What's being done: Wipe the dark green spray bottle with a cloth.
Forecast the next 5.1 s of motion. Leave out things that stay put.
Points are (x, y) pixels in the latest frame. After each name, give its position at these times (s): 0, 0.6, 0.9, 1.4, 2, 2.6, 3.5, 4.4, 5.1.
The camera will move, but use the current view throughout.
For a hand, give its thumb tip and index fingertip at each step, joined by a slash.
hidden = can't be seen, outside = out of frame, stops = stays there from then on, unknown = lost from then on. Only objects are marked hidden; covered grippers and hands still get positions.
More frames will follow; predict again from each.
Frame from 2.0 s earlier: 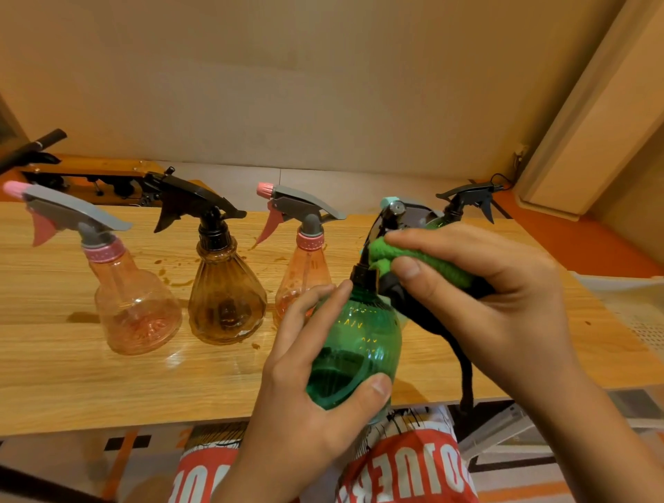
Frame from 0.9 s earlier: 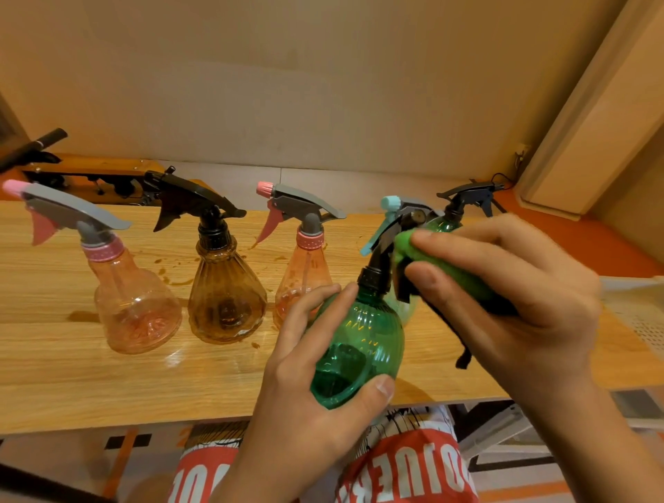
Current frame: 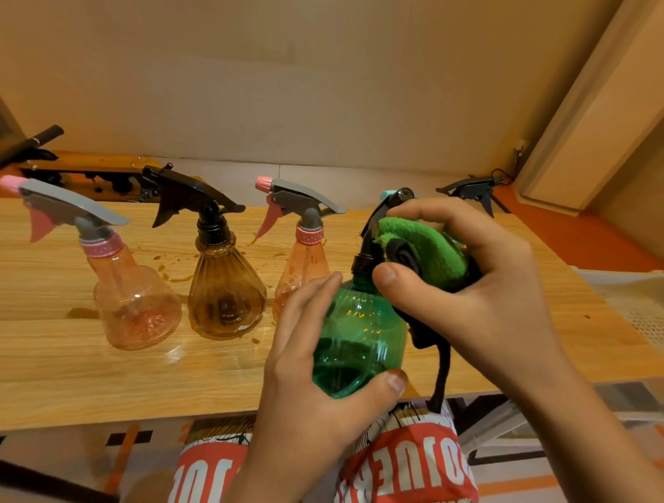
dark green spray bottle: (361, 319) (361, 319) (365, 320) (350, 310) (344, 309) (345, 314) (360, 324) (369, 326) (369, 326)
green and black cloth: (425, 261) (435, 255) (443, 253) (452, 242) (471, 230) (429, 247) (434, 231) (450, 235) (444, 235)
left hand: (406, 383)/(356, 273) (400, 400)/(352, 276) (370, 388)/(351, 280) (378, 385)/(333, 269) (361, 384)/(327, 270) (364, 385)/(332, 272) (382, 406)/(351, 277) (388, 390)/(350, 275) (384, 391)/(346, 274)
right hand: (378, 267)/(387, 222) (400, 257)/(403, 209) (415, 250)/(414, 200) (433, 236)/(422, 194) (440, 227)/(451, 193) (411, 244)/(408, 210) (413, 226)/(421, 195) (432, 228)/(440, 199) (424, 226)/(431, 199)

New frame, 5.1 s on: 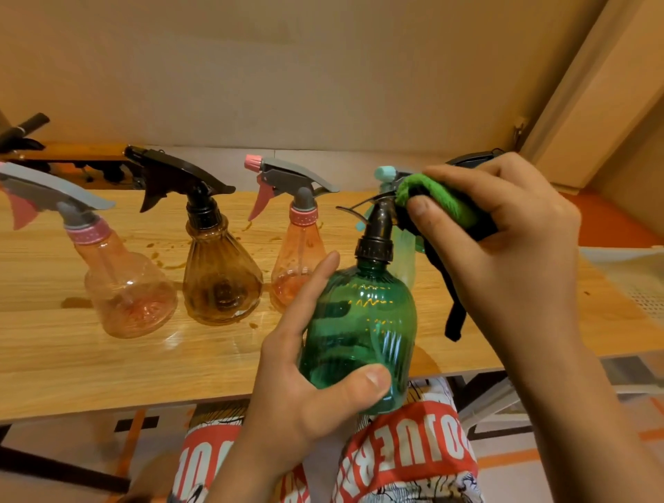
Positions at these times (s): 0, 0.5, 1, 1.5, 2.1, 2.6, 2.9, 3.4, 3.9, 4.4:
dark green spray bottle: (365, 305) (360, 302) (349, 304) (344, 306) (351, 301) (362, 318) (355, 317) (360, 322) (361, 325) (357, 327)
green and black cloth: (441, 209) (423, 210) (393, 242) (392, 244) (396, 230) (393, 240) (396, 264) (390, 258) (427, 220) (450, 213)
left hand: (381, 369)/(341, 253) (378, 368)/(335, 251) (373, 366)/(329, 250) (370, 367)/(328, 252) (374, 367)/(318, 243) (369, 382)/(344, 281) (375, 386)/(341, 268) (395, 390)/(344, 258) (394, 385)/(371, 280) (381, 382)/(358, 280)
right hand: (421, 200)/(428, 172) (398, 204)/(405, 172) (369, 236)/(368, 208) (368, 237)/(364, 211) (379, 225)/(382, 193) (375, 236)/(379, 199) (373, 264)/(368, 227) (366, 255)/(364, 222) (398, 211)/(394, 185) (420, 203)/(412, 184)

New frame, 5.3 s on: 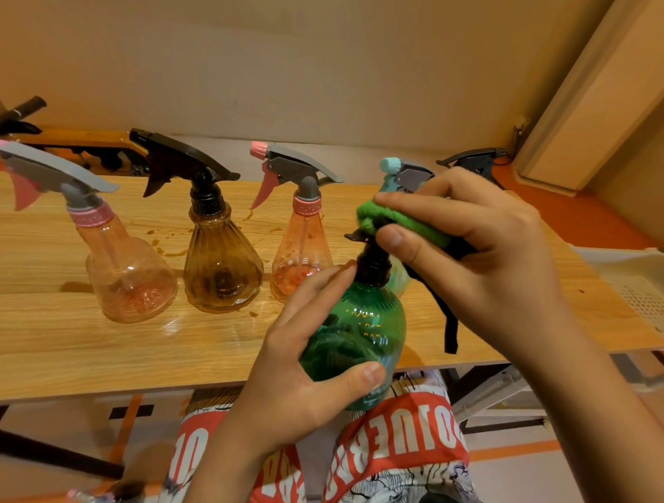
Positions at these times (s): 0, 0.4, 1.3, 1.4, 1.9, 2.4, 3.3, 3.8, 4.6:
dark green spray bottle: (361, 315) (359, 316) (360, 302) (357, 301) (364, 293) (352, 291) (342, 288) (351, 290) (362, 290)
green and black cloth: (413, 230) (404, 243) (422, 264) (425, 266) (430, 266) (407, 265) (410, 294) (410, 256) (436, 252)
left hand: (380, 366)/(356, 265) (378, 366)/(351, 268) (354, 337)/(338, 265) (362, 326)/(333, 257) (374, 343)/(345, 249) (351, 331)/(329, 247) (337, 326)/(316, 243) (351, 335)/(325, 244) (359, 334)/(330, 239)
right hand: (389, 231)/(381, 195) (384, 241)/(376, 200) (401, 258)/(406, 217) (401, 267)/(398, 234) (408, 257)/(397, 234) (384, 256)/(371, 240) (379, 286)/(369, 274) (383, 246)/(376, 238) (417, 241)/(404, 222)

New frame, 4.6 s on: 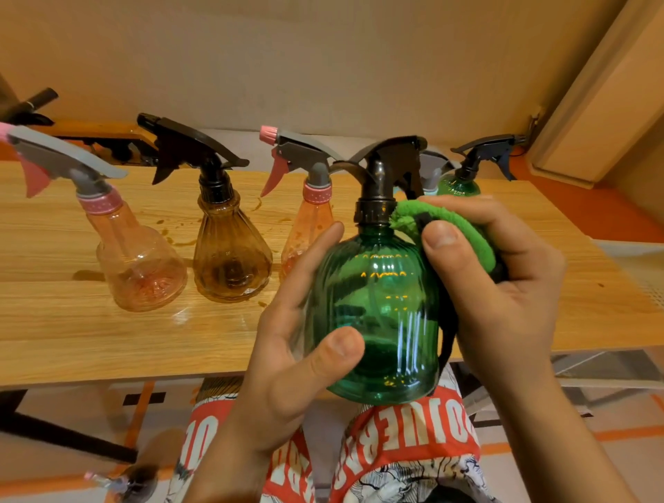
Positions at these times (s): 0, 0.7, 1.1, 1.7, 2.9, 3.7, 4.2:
green and black cloth: (453, 239) (429, 271) (428, 273) (428, 251) (453, 267) (447, 265) (453, 251)
left hand: (372, 323)/(341, 226) (358, 324)/(338, 234) (358, 319)/(337, 232) (373, 322)/(341, 227) (377, 357)/(337, 234) (383, 340)/(338, 227) (383, 338)/(340, 225)
right hand: (434, 227)/(420, 208) (399, 262)/(385, 236) (398, 265)/(384, 241) (395, 248)/(390, 220) (432, 258)/(430, 225) (412, 261)/(414, 228) (423, 245)/(420, 219)

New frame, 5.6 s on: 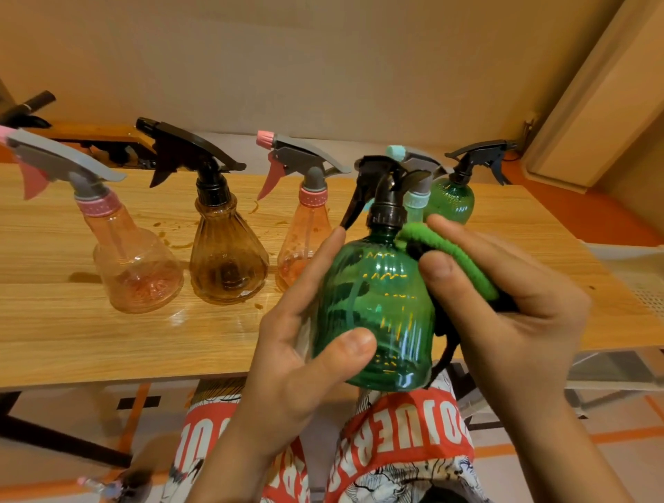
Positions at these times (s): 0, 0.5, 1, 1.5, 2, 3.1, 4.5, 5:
dark green spray bottle: (379, 278) (387, 287) (377, 281) (365, 278) (370, 284) (382, 291) (398, 283) (389, 281)
green and black cloth: (452, 265) (457, 252) (451, 268) (443, 285) (436, 271) (448, 290) (467, 254) (469, 269)
left hand: (365, 336)/(348, 236) (367, 347)/(356, 240) (372, 336)/(352, 232) (370, 337)/(342, 227) (379, 349)/(355, 237) (369, 337)/(350, 240) (393, 327)/(365, 243) (387, 340)/(356, 237)
right hand: (432, 256)/(445, 213) (436, 247)/(446, 208) (430, 267)/(449, 222) (417, 274)/(437, 230) (413, 266)/(421, 220) (427, 280)/(439, 240) (454, 242)/(452, 216) (447, 262)/(446, 233)

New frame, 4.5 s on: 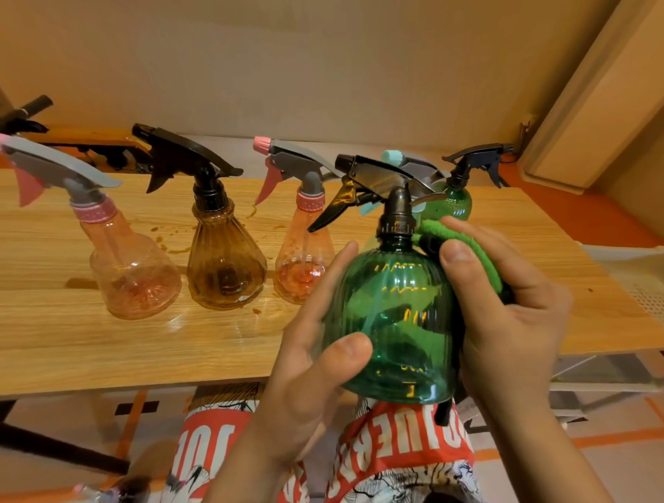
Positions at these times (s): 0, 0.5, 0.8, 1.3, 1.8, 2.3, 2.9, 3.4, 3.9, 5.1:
dark green spray bottle: (395, 288) (387, 287) (388, 286) (378, 286) (398, 286) (387, 287) (374, 285) (395, 284) (378, 278) (364, 266)
green and black cloth: (465, 259) (466, 275) (463, 267) (443, 296) (461, 259) (454, 279) (433, 290) (459, 252) (450, 269) (416, 319)
left hand: (390, 334)/(362, 248) (384, 346)/(353, 242) (387, 339)/(355, 242) (385, 336)/(351, 238) (370, 329)/(358, 251) (376, 330)/(367, 247) (372, 326)/(349, 241) (379, 344)/(355, 251) (380, 326)/(348, 242) (363, 316)/(329, 238)
right hand: (452, 247)/(449, 222) (445, 268)/(444, 238) (443, 263)/(442, 229) (418, 290)/(425, 246) (443, 250)/(444, 217) (430, 270)/(434, 231) (407, 283)/(411, 241) (443, 242)/(439, 218) (430, 266)/(442, 230) (401, 304)/(416, 267)

